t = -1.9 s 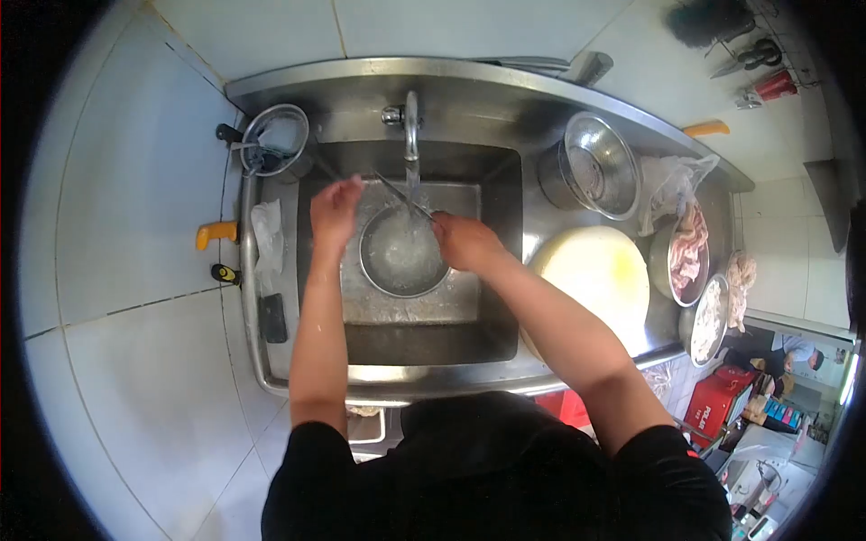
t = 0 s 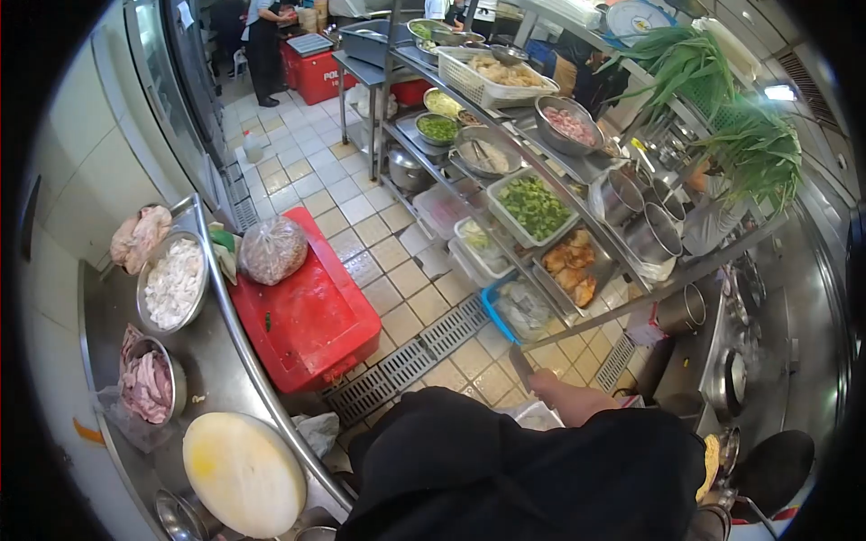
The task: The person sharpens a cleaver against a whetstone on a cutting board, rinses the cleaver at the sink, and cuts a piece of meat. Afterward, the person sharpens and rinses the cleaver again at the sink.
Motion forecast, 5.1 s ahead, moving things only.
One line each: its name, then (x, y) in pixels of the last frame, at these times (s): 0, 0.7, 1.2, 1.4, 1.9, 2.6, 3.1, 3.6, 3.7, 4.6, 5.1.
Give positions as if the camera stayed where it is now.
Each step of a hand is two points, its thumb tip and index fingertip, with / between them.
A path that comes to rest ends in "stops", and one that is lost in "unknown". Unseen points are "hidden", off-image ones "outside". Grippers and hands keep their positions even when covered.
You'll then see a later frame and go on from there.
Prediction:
steel cleaver: (522, 367) (539, 425) hidden hidden hidden (217, 426) (255, 458) (239, 464) (233, 467) (241, 458) (254, 447)
strip of raw pork: (141, 385) (141, 385) (151, 374) (153, 376) (143, 414) (266, 487) (259, 470) (275, 508) (274, 509) (260, 477) (261, 476)
left hand: (205, 528)/(199, 527) (155, 384)/(144, 379) (160, 390)/(149, 388) (158, 395)/(149, 394) (137, 427)/(138, 420) (292, 514)/(282, 514) (270, 462)/(261, 460) (269, 461)/(261, 460) (268, 462)/(260, 461) (277, 472)/(264, 474) (279, 477)/(269, 476)
right hand: (532, 378)/(533, 384) (543, 440)/(542, 448) (518, 426)/(526, 428) (495, 383)/(501, 390) (422, 251)/(423, 253) (245, 415)/(246, 411) (288, 443)/(286, 437) (273, 453)/(269, 449) (267, 454)/(263, 450) (279, 443)/(274, 436) (287, 426)/(284, 422)

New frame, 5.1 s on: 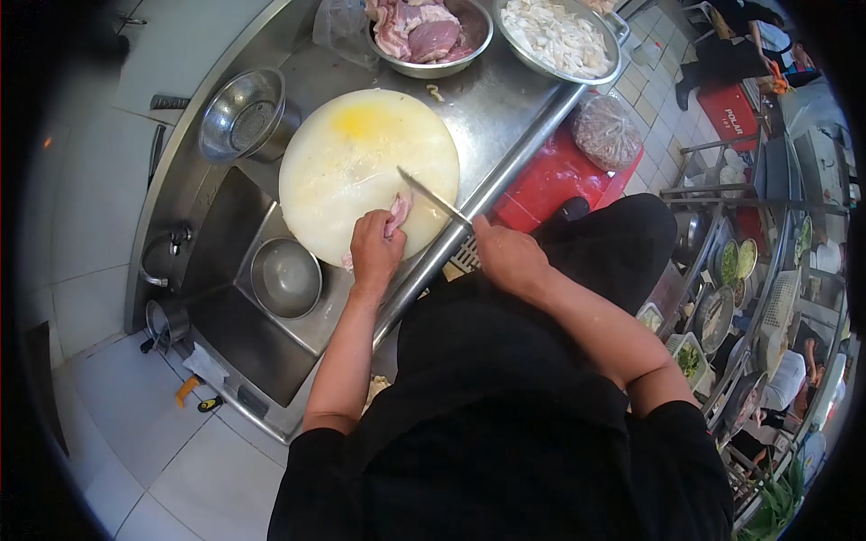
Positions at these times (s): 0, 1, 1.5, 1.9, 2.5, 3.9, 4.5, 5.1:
steel cleaver: (433, 196) (419, 190) (396, 194) (383, 184) (391, 186) (392, 208) stops
left hand: (396, 230)/(391, 218) (404, 221)/(396, 209) (403, 216)/(399, 206) (403, 216)/(399, 205) (410, 221)/(405, 212) (357, 180)/(386, 169) (357, 185)/(393, 165) (374, 192)/(415, 170)
right hand: (489, 241)/(488, 232) (480, 236)/(478, 226) (456, 238)/(453, 228) (440, 228)/(436, 218) (443, 231)/(442, 222) (459, 256)/(456, 229) (462, 259)/(459, 224) (465, 261)/(465, 227)

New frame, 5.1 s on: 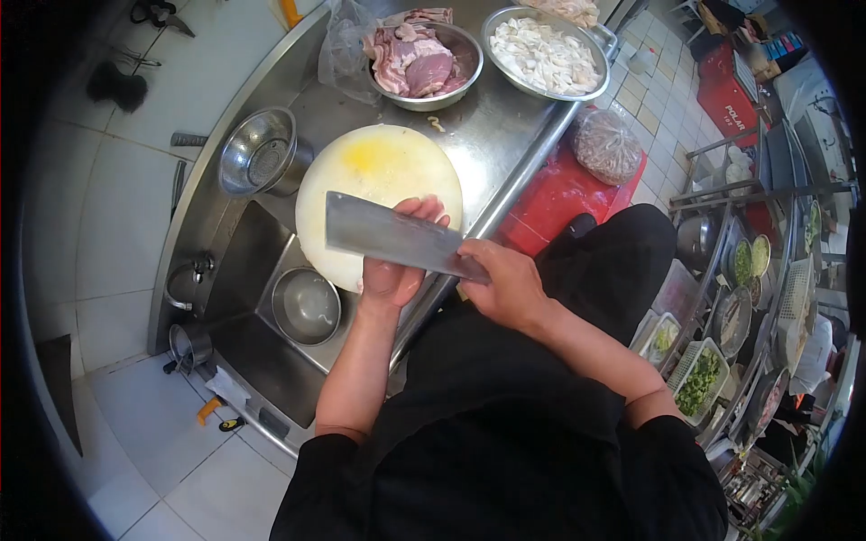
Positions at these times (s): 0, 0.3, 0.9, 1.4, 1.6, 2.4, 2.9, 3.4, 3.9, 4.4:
steel cleaver: (396, 237) (436, 185) (458, 187) (454, 190) (451, 191) (444, 219) (407, 213) (480, 196) (497, 210) (497, 229)
strip of raw pork: hidden hidden hidden hidden hidden (400, 244) (403, 242) (361, 140) (372, 142) (372, 142)
small pork slices: (420, 205) (420, 205) (420, 205) (420, 205) (420, 205) (420, 205) (420, 205) (420, 205) (427, 215) (426, 86)
left hand: (378, 221)/(414, 199) (406, 222)/(411, 210) (427, 226)/(426, 211) (409, 219)/(421, 200) (404, 225)/(420, 195) (405, 251)/(397, 238) (406, 251)/(396, 239) (364, 139)/(357, 136) (427, 228)/(433, 206) (429, 104)/(424, 95)
right hand: (466, 280)/(463, 249) (478, 259)/(475, 248) (493, 256)/(484, 238) (490, 257)/(481, 238) (487, 255)/(480, 236) (489, 261)/(488, 247) (458, 252)/(460, 241) (512, 243)/(516, 233) (522, 259)/(526, 248) (518, 279)/(524, 267)

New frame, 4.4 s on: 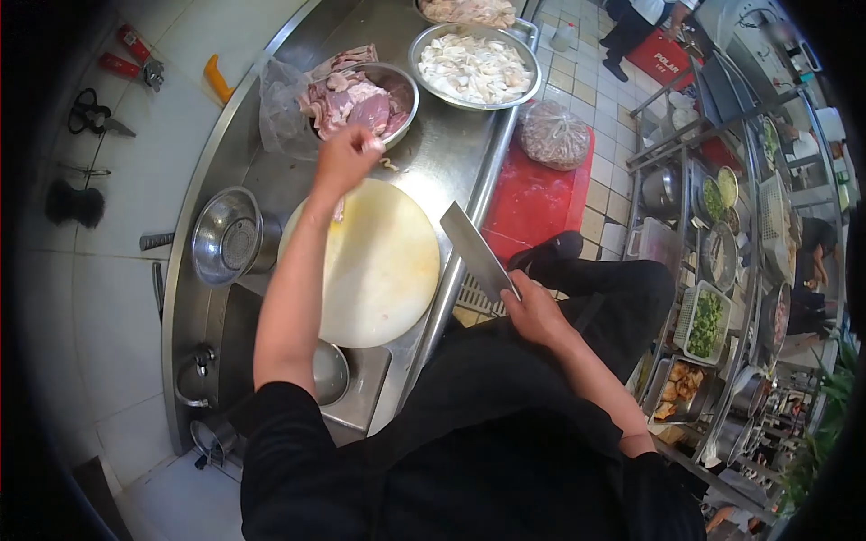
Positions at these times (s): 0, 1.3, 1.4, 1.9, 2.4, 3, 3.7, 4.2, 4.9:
steel cleaver: (475, 253) (411, 309) (423, 302) (460, 295) (348, 347) (254, 385) (249, 399) (257, 391) (243, 400)
left hand: (378, 152)/(371, 144) (301, 464)/(307, 457) (296, 457)/(297, 449) (208, 371)/(207, 368) (200, 361)/(205, 361) (233, 403)/(236, 400) (271, 402)/(257, 392) (254, 387)/(242, 377) (273, 462)/(273, 461)
right hand: (507, 294)/(509, 280) (483, 330)/(466, 309) (490, 328)/(475, 308) (511, 345)/(506, 322) (412, 368)/(390, 348) (284, 381)/(273, 380) (278, 394)/(269, 388) (291, 390)/(280, 384) (259, 399)/(265, 398)

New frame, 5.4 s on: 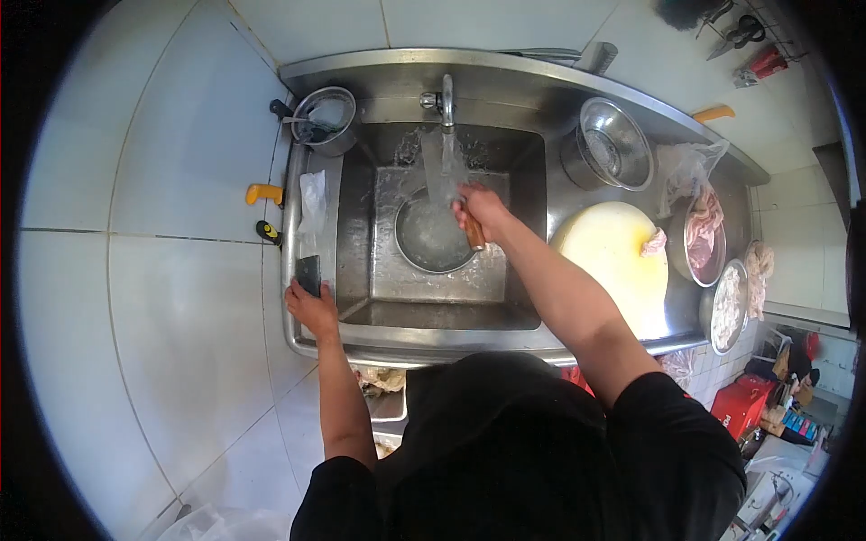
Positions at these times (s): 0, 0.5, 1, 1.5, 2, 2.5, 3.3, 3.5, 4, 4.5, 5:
steel cleaver: (444, 169) (515, 231) (567, 266) (668, 322) (631, 348) (628, 292) (606, 345) (626, 301) (619, 315) (612, 335) (608, 347)
dark whetstone: (309, 276) (381, 252) (453, 178) (547, 227) (649, 343) (663, 344) stops
left hand: (326, 285)/(298, 278) (389, 264)/(370, 248) (457, 192)/(440, 175) (526, 229)/(519, 219) (622, 325)/(625, 299) (622, 297)/(630, 265) (600, 349)/(613, 315) (619, 308)/(627, 274) (613, 324)/(620, 290) (609, 339)/(617, 305) (606, 350)/(614, 315)
right hand: (459, 187)/(459, 188) (530, 264)/(533, 271) (573, 309)/(573, 318) (643, 355)/(642, 349) (625, 380)/(625, 372) (619, 324)/(622, 323) (601, 372)/(606, 363) (620, 333)/(625, 331) (614, 346)/(619, 343) (608, 361)/(613, 357) (604, 371)/(609, 363)

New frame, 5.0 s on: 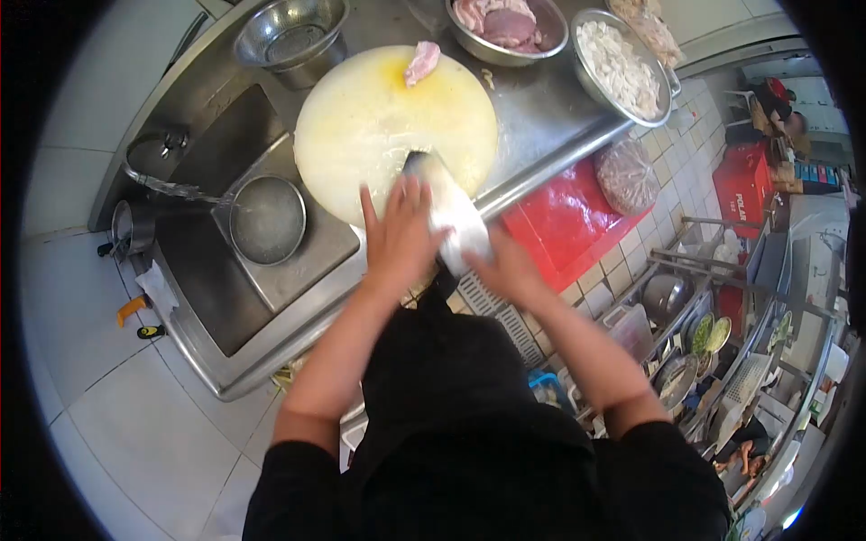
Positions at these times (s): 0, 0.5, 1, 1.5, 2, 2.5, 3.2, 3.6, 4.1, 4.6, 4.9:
steel cleaver: (449, 214) (453, 227) (450, 233) (450, 229) (446, 220) (443, 216) (432, 178) (447, 224) (448, 214) (446, 207) (424, 134)
dark whetstone: (414, 162) (414, 162) (414, 162) (414, 162) (414, 162) (414, 162) (414, 162) (414, 162) (414, 162) (414, 162) (421, 107)
left hand: (444, 220)/(421, 174) (448, 236)/(425, 188) (449, 240)/(422, 192) (448, 236)/(422, 189) (445, 232)/(417, 185) (444, 229)/(415, 183) (436, 197)/(408, 152) (448, 232)/(418, 183) (448, 230)/(422, 182) (448, 225)/(423, 178) (432, 161)/(407, 125)
right hand: (465, 244)/(478, 229) (467, 256)/(481, 237) (465, 261)/(480, 240) (462, 253)/(477, 234) (461, 245)/(475, 226) (458, 248)/(475, 232) (452, 211)/(474, 205) (464, 249)/(476, 226) (463, 247)/(481, 230) (463, 244)/(483, 230) (446, 188)/(471, 178)

